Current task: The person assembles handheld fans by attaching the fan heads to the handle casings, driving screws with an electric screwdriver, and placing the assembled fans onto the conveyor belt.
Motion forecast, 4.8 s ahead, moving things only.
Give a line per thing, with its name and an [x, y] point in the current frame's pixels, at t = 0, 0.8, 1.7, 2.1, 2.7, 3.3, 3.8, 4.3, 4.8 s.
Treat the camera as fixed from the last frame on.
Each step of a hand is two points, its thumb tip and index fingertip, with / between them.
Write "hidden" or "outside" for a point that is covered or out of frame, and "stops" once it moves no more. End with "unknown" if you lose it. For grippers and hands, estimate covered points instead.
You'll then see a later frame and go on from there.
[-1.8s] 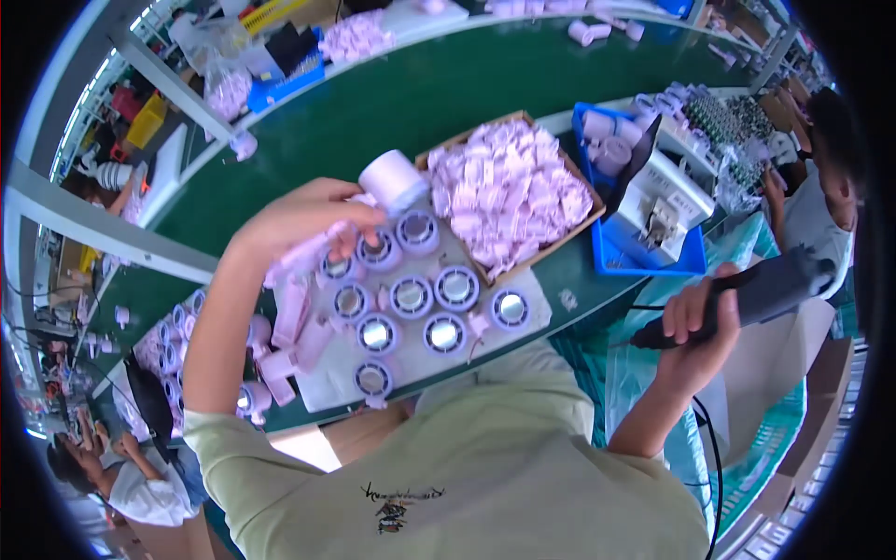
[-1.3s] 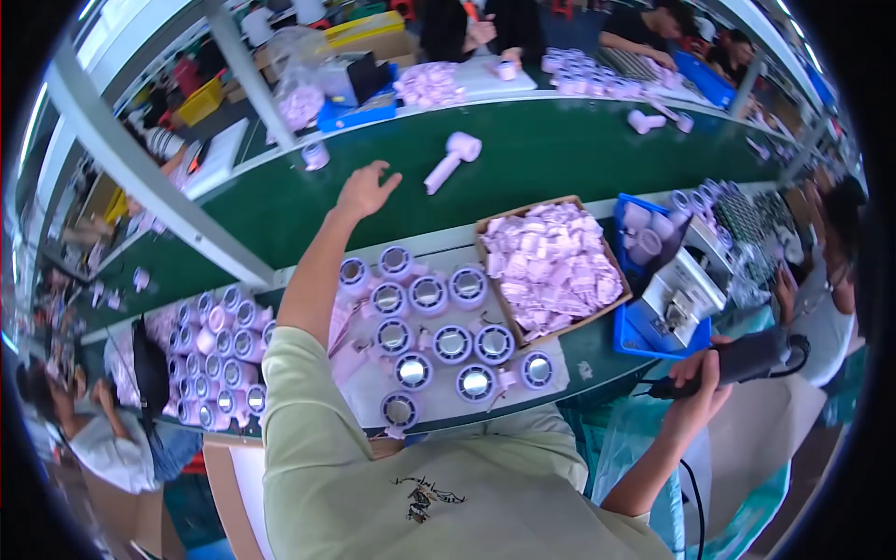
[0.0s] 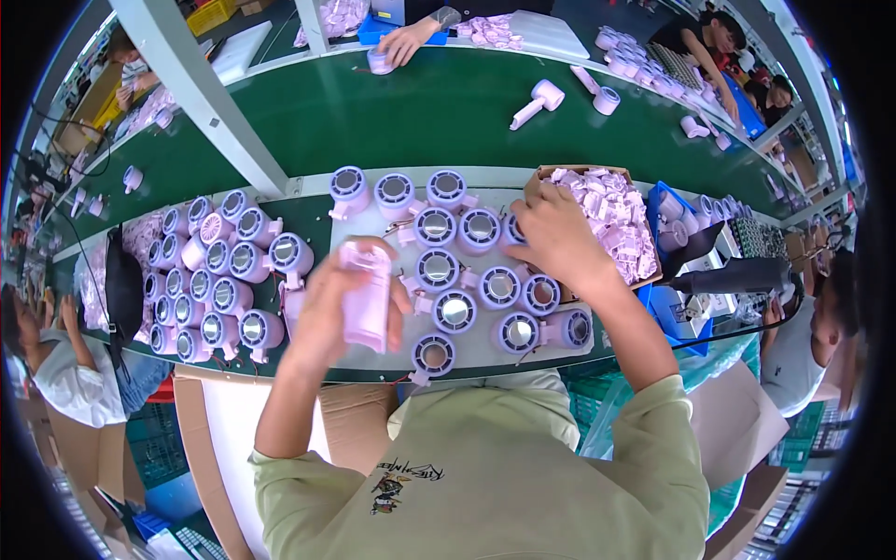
black electric screwdriver: [731, 277] [731, 277] [731, 277] [731, 277] [731, 277] [731, 277] [731, 277] [731, 277] [766, 353]
round lilac fan head: [518, 232] [507, 268] [455, 258] [467, 253] [527, 332] [389, 262] [441, 283] [451, 289] [558, 334]
pink handle casing: [365, 295] [453, 346] [494, 355] [492, 351] [509, 427] [503, 337] [551, 349] [540, 369] [591, 405]
small pink plastic cover: hidden hidden [553, 281] [481, 313] [471, 306] [459, 299] [500, 313] [471, 335] hidden
left hand: [362, 269]/[389, 258] [501, 324]/[491, 338] [490, 347]/[501, 288] [488, 341]/[495, 291] [515, 388]/[534, 360] [441, 267]/[502, 247] [490, 295]/[537, 276] [454, 310]/[488, 311] [540, 362]/[547, 377]
right hand: [521, 245]/[520, 209] [554, 309]/[519, 306] [566, 289]/[575, 263] [503, 335]/[497, 309] [531, 374]/[529, 357] [495, 350]/[510, 323] [497, 356]/[513, 343] [686, 293]/[740, 302] [755, 317]/[762, 311]

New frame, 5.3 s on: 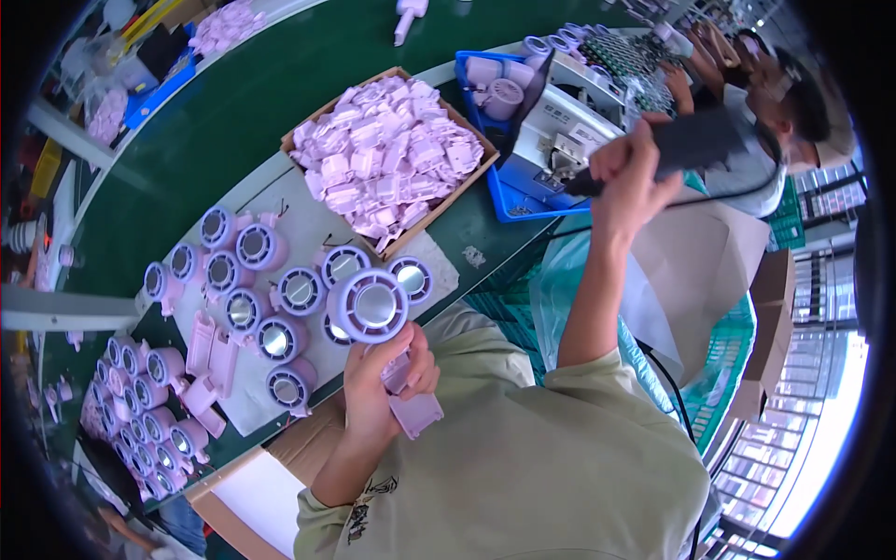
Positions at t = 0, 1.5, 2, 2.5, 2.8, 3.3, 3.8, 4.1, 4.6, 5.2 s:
black electric screwdriver: [672, 148] [581, 354] [693, 229] [648, 155] [580, 83] stops
round lilac fan head: [370, 304] [349, 307] [242, 122] [207, 103] stops
pink handle casing: [409, 395] [398, 389] [214, 223] [209, 149] stops
round lilac fan head: [259, 246] [259, 246] [259, 246] [259, 246] [259, 246] [266, 236] [236, 285] [329, 305] [285, 266] [228, 309]
pink handle casing: [202, 344] [202, 344] [202, 344] [202, 344] [197, 333] [169, 327] [270, 356] [318, 380] [307, 355] [314, 361]
left hand: [398, 327]/[417, 341] [431, 301]/[438, 304] [269, 158]/[267, 170] [172, 174]/[165, 170] [194, 342]/[182, 330] [187, 338]/[182, 317] [270, 341]/[301, 314] [322, 355]/[351, 347] [347, 376]/[344, 331] [293, 355]/[297, 300]
right hand: [645, 123]/[645, 111] [652, 370]/[621, 316] [694, 235]/[679, 187] [618, 149]/[628, 130] [568, 167]/[605, 152] [281, 256]/[272, 220] [301, 277]/[252, 291] [360, 321]/[331, 340] [349, 349]/[303, 338] [381, 274]/[361, 252]

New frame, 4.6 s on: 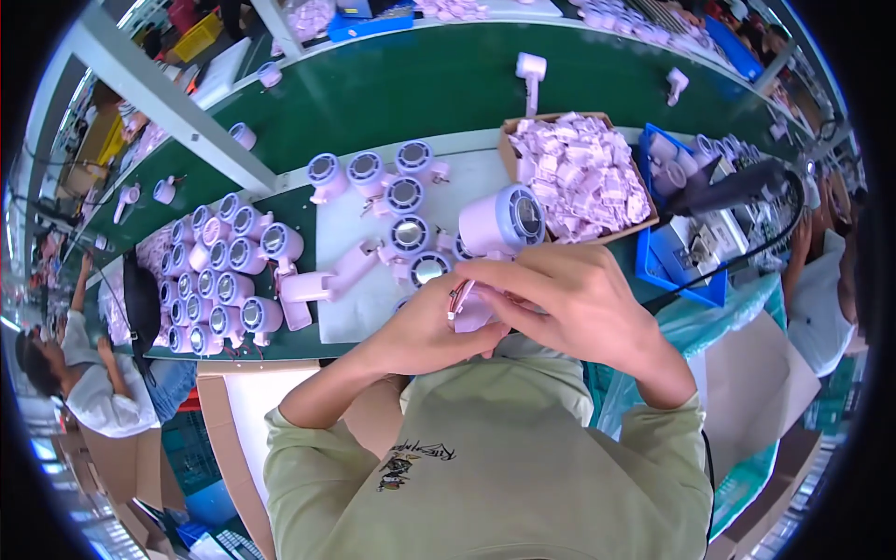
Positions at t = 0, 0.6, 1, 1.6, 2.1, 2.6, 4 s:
black electric screwdriver: [728, 189] [728, 189] [728, 189] [728, 189] [728, 189] [728, 189] [746, 335]
round lilac fan head: [503, 221] [421, 230] [439, 229] [480, 228] [477, 281] [450, 289] [571, 253]
pink handle casing: [472, 301] [471, 309] [477, 307] [511, 317] [522, 350] [519, 343] [568, 345]
small pink plastic cover: hidden hidden [589, 188] [497, 281] [520, 326] [508, 318] hidden
left hand: [505, 330]/[516, 296] [462, 294]/[480, 255] [470, 299]/[485, 251] [508, 305]/[508, 257] [501, 336]/[533, 295] [503, 314]/[528, 300] [582, 287]/[591, 306]
right hand: [520, 309]/[497, 281] [567, 266]/[563, 242] [589, 210]/[594, 180] [515, 300]/[513, 275] [552, 323]/[558, 291] [505, 347]/[492, 325] [798, 341]/[790, 305]

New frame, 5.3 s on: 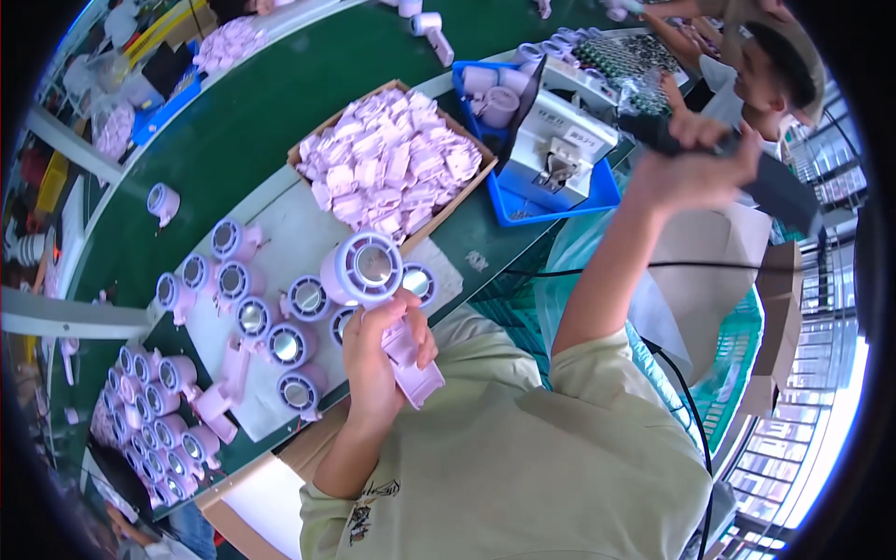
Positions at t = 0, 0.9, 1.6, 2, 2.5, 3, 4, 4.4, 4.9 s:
black electric screwdriver: [728, 165] [645, 131] [597, 315] [589, 332] [650, 247] [656, 213] [561, 86] stops
round lilac fan head: [363, 269] [395, 276] [407, 252] [414, 254] [321, 218] [158, 179] [191, 150] stops
pink handle casing: [410, 363] [429, 370] [447, 346] [448, 352] [314, 336] [258, 263] [209, 179] stops
small pink plastic cover: [398, 340] [421, 348] [438, 323] [440, 331] hidden hidden hidden hidden hidden
round lilac fan head: [162, 203] [162, 203] [162, 203] [162, 203] [162, 203] [162, 203] [350, 328] [401, 262] [376, 269]
pink handle casing: [213, 403] [213, 403] [213, 403] [213, 403] [213, 403] [213, 403] [213, 403] [220, 400] [249, 395]
left hand: [393, 304]/[417, 303] [418, 310]/[440, 311] [433, 281]/[458, 291] [438, 286]/[458, 298] [336, 260]/[348, 270] [201, 155]/[168, 157] [310, 384]/[310, 362] [231, 402]/[213, 375] [239, 391]/[261, 357]
right hand: [750, 137]/[719, 128] [618, 106]/[611, 107] [700, 343]/[643, 278] [694, 368]/[627, 307] [707, 228]/[671, 198] [623, 201]/[618, 192] [380, 331]/[361, 256] [430, 245]/[415, 199] [386, 269]/[371, 217]

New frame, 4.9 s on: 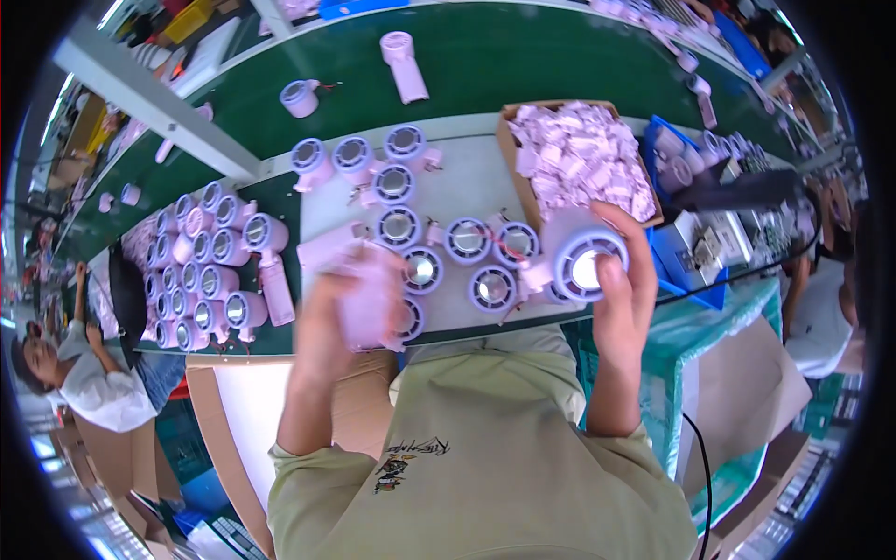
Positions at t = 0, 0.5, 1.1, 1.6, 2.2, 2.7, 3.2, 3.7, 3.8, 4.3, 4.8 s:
black electric screwdriver: [738, 192] [738, 192] [738, 192] [738, 192] [738, 192] [738, 192] [738, 192] [774, 265] [786, 298] [778, 266] [755, 360]
round lilac fan head: [584, 255] [513, 270] [405, 215] [485, 226] [503, 248] [493, 336] [450, 204] [453, 199] [453, 216] [529, 254] [580, 248]
pink handle casing: [370, 297] [482, 349] [430, 319] [488, 336] [492, 353] [546, 373] [526, 312] [502, 318] [490, 330] [523, 353] [566, 348]
small pink plastic cover: hidden hidden [598, 188] [484, 287] [490, 306] [497, 291] [505, 274] [487, 275] [479, 292] [520, 326] [569, 321]
left hand: [362, 288]/[399, 268] [501, 323]/[521, 322] [378, 287]/[453, 244] [487, 312]/[516, 283] [492, 324]/[513, 294] [522, 364]/[557, 311] [494, 247]/[533, 248] [471, 242]/[510, 244] [473, 257]/[509, 263] [526, 300]/[548, 311] [584, 284]/[597, 302]
right hand: [598, 261]/[595, 211] [558, 230]/[550, 205] [605, 202]/[604, 179] [518, 299]/[516, 285] [528, 342]/[518, 327] [542, 357]/[513, 350] [596, 278]/[583, 274] [757, 220]/[768, 218] [775, 255]/[785, 251] [761, 231]/[769, 231] [774, 340]/[788, 325]

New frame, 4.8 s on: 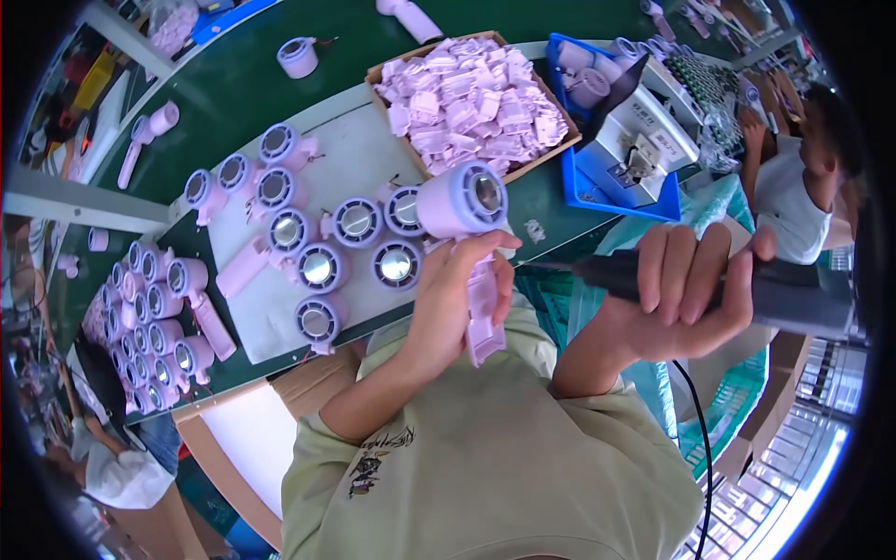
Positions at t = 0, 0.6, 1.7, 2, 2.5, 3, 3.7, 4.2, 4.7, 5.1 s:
black electric screwdriver: [721, 287] [677, 304] [753, 127] [748, 129] [773, 173] [755, 162] [769, 200] [735, 158] [703, 259] [633, 287]
round lilac fan head: [462, 200] [468, 209] [407, 201] [407, 202] [413, 207] [414, 214] [357, 249] [381, 252] [428, 204] [434, 205]
pink handle casing: [483, 314] [483, 322] [425, 296] [421, 278] [426, 285] [438, 298] [406, 342] [428, 344] [462, 308] [466, 314]
small pink plastic cover: [482, 281] [482, 289] hidden hidden hidden hidden hidden hidden [454, 279] [460, 284]
left hand: [484, 237]/[512, 252] [485, 244]/[512, 262] [421, 243]/[441, 259] [426, 246]/[442, 258] [428, 249]/[441, 267] [436, 253]/[449, 275] [393, 293]/[422, 286] [405, 297]/[438, 289] [451, 234]/[481, 245] [463, 239]/[492, 253]
right hand: [742, 255]/[758, 233] [657, 285]/[677, 250] [738, 95]/[741, 97] [731, 102]/[733, 105] [762, 141]/[763, 144] [735, 127]/[737, 129] [739, 153]/[749, 153] [693, 124]/[704, 122] [738, 239]/[762, 213] [666, 276]/[698, 252]

